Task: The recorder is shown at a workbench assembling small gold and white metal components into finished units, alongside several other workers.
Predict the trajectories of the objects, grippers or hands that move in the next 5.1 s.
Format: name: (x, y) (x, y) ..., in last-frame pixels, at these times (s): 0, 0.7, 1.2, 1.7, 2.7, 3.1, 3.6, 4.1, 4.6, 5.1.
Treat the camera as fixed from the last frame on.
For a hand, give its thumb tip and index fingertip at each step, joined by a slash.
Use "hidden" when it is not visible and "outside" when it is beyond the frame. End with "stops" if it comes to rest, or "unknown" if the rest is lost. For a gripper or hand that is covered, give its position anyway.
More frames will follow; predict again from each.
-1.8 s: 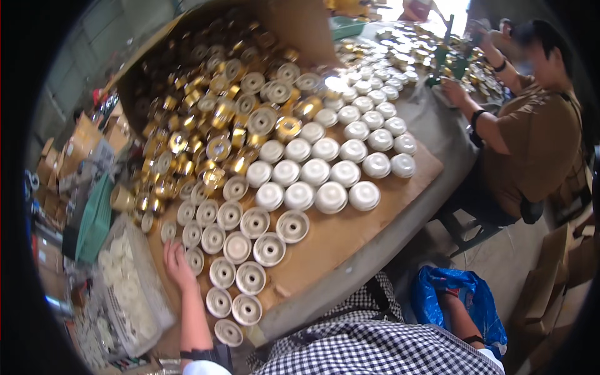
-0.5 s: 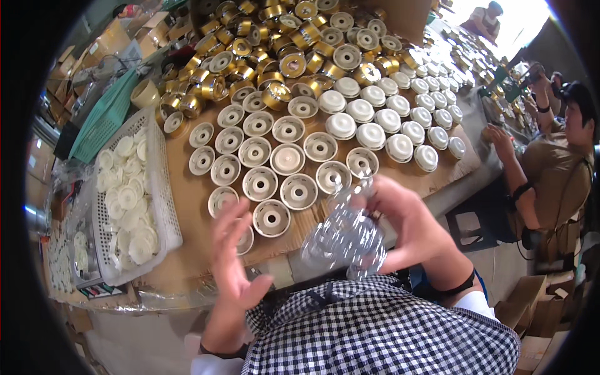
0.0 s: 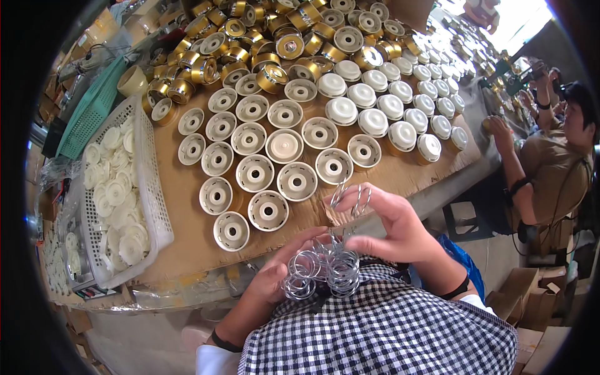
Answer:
bunch of metal coil springs: (323, 267) (324, 254) (327, 249) (335, 245) (305, 223) (303, 239) (273, 238) (276, 233) (274, 233) (295, 263)
metal coil spring: hidden (353, 185) (333, 165) stops
left hand: (281, 266)/(320, 229) (311, 278)/(312, 248) (318, 274)/(313, 247) (349, 269)/(327, 208) (314, 243)/(294, 199) (298, 245)/(294, 222) (263, 252)/(268, 223) (282, 249)/(265, 216) (267, 245)/(255, 223) (228, 240)/(206, 228)
right hand: (350, 251)/(338, 212) (349, 199)/(352, 195) (358, 219)/(360, 201) (369, 235)/(369, 233) (346, 203)/(339, 176) (333, 239)/(314, 210) (304, 196)/(289, 170) (295, 225)/(287, 209) (296, 240)/(281, 214) (301, 236)/(278, 206)

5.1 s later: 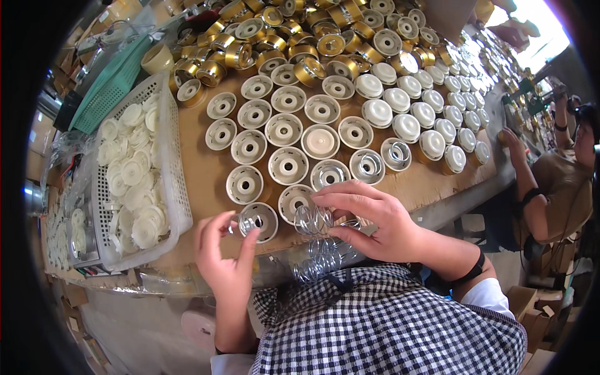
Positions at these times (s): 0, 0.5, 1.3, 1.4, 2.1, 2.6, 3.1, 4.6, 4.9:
bunch of metal coil springs: (323, 258) (323, 258) (323, 258) (323, 258) (346, 248) (347, 247) (334, 257) (279, 273) (268, 259)
metal coil spring: (246, 225) (251, 224) (259, 222) stops
metal coil spring: hidden hidden (238, 193) (245, 184) stops
metal coil spring: (313, 219) (310, 226) (295, 205) stops
metal coil spring: hidden hidden hidden hidden hidden hidden hidden (328, 122) (324, 108)
left hand: (255, 231)/(233, 216) (311, 247)/(279, 206) (250, 206)/(230, 184) (250, 195)/(231, 174) (343, 269)/(336, 239) (341, 266)/(346, 243) (325, 255)/(328, 245) (283, 267)/(278, 221) (258, 257)/(258, 209)
right hand: (334, 233)/(317, 201) (332, 234)/(313, 197) (309, 219)/(292, 199) (308, 218)/(292, 196) (364, 244)/(367, 229) (353, 141)/(360, 125) (344, 252)/(336, 225) (337, 144)/(331, 113) (327, 114)/(324, 92)

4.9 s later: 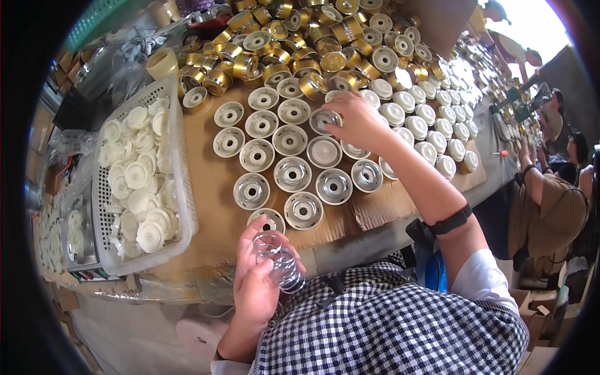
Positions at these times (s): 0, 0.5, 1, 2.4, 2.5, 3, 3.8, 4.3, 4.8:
bunch of metal coil springs: (278, 261) (279, 234) (264, 237) (264, 226) (257, 237) (244, 208) (251, 226) (244, 218) (242, 201)
metal coil spring: hidden hidden hidden hidden (258, 179) (287, 142) hidden hidden (278, 135)
metal coil spring: hidden hidden hidden hidden hidden hidden (275, 167) (256, 157) (245, 152)
left hand: (269, 260)/(266, 215) (292, 242)/(237, 187) (274, 243)/(286, 216) (247, 216)/(276, 217) (237, 217)/(273, 222) (248, 215)/(242, 187) (227, 219)/(257, 218) (221, 213)/(242, 208) (240, 214)/(240, 194)
right hand: (327, 126)/(324, 106) (292, 244)/(278, 213) (275, 231)/(248, 191) (281, 212)/(253, 173) (285, 207)/(254, 171) (292, 154)/(284, 130) (273, 184)/(251, 157) (264, 169)/(251, 148) (252, 193)/(247, 175)

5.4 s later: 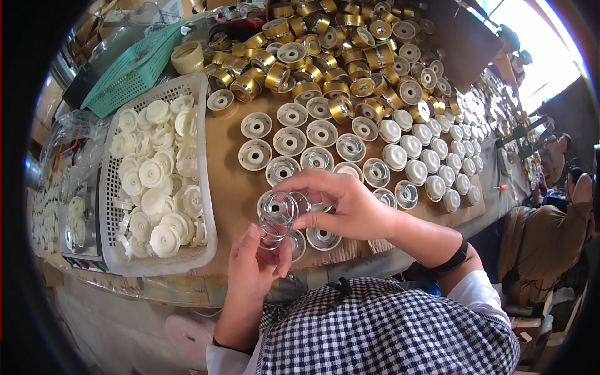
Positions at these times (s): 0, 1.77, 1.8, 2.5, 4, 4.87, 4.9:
left hand: (243, 224)/(282, 228) (300, 152)/(291, 122) (308, 157)/(301, 126) (385, 268)/(406, 250) (390, 273)/(409, 254) (383, 272)/(406, 253) (383, 271)/(406, 252)
right hand: (297, 226)/(279, 187) (446, 280)/(449, 284) (444, 292)/(445, 293) (422, 288)/(420, 287) (407, 269)/(406, 269) (417, 277)/(415, 277) (418, 280)/(416, 280)

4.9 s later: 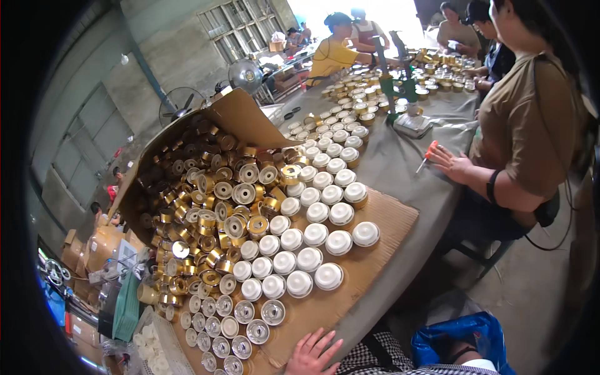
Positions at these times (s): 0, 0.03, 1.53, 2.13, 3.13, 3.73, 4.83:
small bunch of metal coil springs: hidden hidden (245, 342) (248, 348) (238, 342) (248, 350) (225, 360)
left hand: (338, 367)/(342, 343) (338, 366)/(342, 343) (225, 349)/(231, 332) (255, 353)/(235, 335) (246, 351)/(229, 335) (262, 358)/(240, 339) (211, 348)/(236, 367)
right hand: (445, 310)/(446, 309) (447, 312)/(448, 312) (251, 324)/(249, 325) (253, 343)/(253, 337) (245, 333)/(247, 326) (253, 348)/(253, 337) (221, 351)/(194, 340)

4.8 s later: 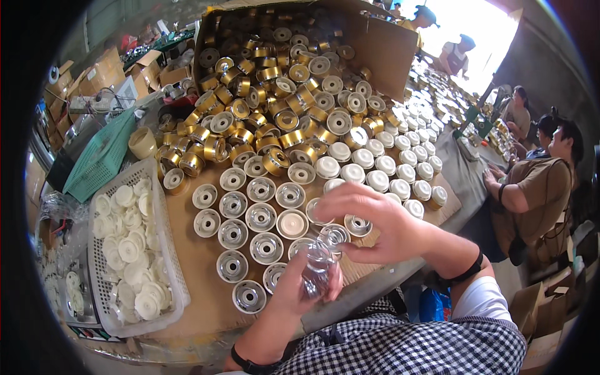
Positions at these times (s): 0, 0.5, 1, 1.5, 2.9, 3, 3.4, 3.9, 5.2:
small bunch of metal coil springs: (319, 264) (309, 245) (310, 259) (315, 256) (270, 247) (273, 247) (276, 219) (291, 239) hidden
metal coil spring: hidden hidden (335, 276) (303, 171) stops
left hand: (299, 244)/(331, 277) (323, 245)/(303, 233) (284, 237)/(319, 254) (300, 241)/(328, 248) (242, 234)/(262, 221) (242, 233)/(264, 218) (279, 232)/(264, 212) (285, 243)/(299, 235) (211, 222)/(196, 211)
right hand: (344, 247)/(321, 223) (335, 231)/(323, 214) (356, 280)/(330, 262) (302, 185)/(296, 164) (283, 253)/(248, 234) (287, 251)/(256, 235) (288, 234)/(267, 205) (273, 223)/(256, 194) (385, 234)/(385, 227)

